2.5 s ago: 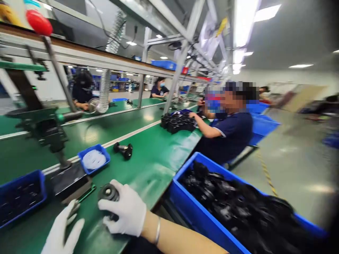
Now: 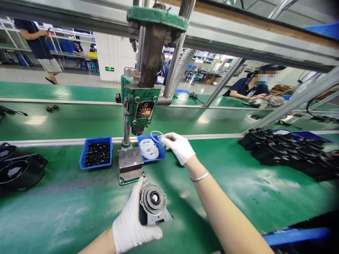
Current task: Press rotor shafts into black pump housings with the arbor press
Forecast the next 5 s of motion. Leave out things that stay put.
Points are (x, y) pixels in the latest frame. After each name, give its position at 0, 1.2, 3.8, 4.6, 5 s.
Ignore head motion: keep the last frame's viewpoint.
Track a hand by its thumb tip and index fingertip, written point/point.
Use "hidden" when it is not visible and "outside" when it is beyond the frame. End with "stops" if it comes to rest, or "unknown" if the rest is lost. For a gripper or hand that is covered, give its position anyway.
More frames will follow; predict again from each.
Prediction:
black pump cover with spout: hidden hidden outside (183, 211) (181, 189)
left hand: (161, 234)/(141, 178) (151, 230)/(145, 186) (159, 218)/(142, 176) (147, 224)/(136, 179) (151, 227)/(145, 181)
right hand: (161, 139)/(160, 140) (167, 221)/(174, 227) outside (183, 226)/(177, 192) (176, 183)/(171, 179)

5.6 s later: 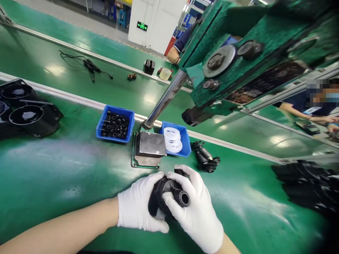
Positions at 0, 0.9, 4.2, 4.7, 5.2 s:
grey round pump housing: (158, 206) (156, 206) hidden hidden (183, 205)
black pump cover with spout: (171, 195) (167, 194) hidden hidden (189, 196)
left hand: (167, 234)/(168, 181) (165, 231)/(160, 165) unknown

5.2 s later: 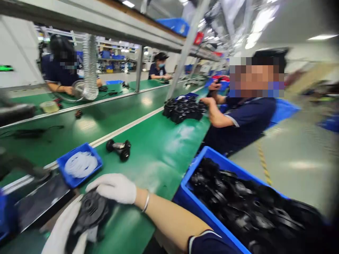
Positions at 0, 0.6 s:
grey round pump housing: (88, 227) (80, 237)
black pump cover with spout: (93, 210) (87, 215)
right hand: (95, 192)/(86, 192) (95, 214)/(81, 201)

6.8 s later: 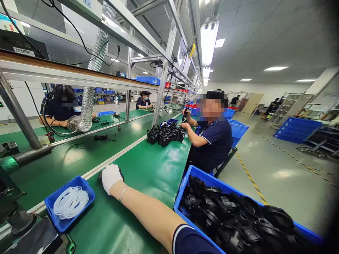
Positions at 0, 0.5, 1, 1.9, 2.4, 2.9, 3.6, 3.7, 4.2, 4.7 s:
rotor shaft with black impeller: (104, 176) (106, 167) (89, 248) outside outside outside outside outside outside outside
right hand: (106, 184)/(106, 176) (103, 170)/(104, 168) outside/(59, 252) outside/(67, 246) outside/(74, 236) outside outside outside outside outside

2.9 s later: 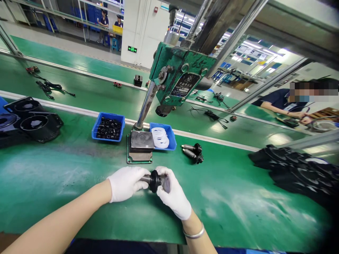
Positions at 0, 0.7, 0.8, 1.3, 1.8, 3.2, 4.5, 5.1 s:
rotor shaft with black impeller: (151, 181) (140, 177) (139, 176) (145, 170) (147, 175) (156, 169) (174, 172) (172, 165)
left hand: (146, 183)/(150, 179) (134, 172)/(134, 173) (134, 175)/(131, 177) (112, 124)/(107, 124) (117, 122)/(116, 122) (144, 157)/(141, 156) (165, 135)/(165, 131) (154, 111)/(149, 100)
right hand: (157, 186)/(159, 175) (146, 183)/(144, 176) (143, 184)/(141, 178) (153, 180)/(156, 174) (153, 184)/(156, 174) (162, 181)/(168, 174) (179, 185)/(191, 179) (176, 172)/(183, 167)

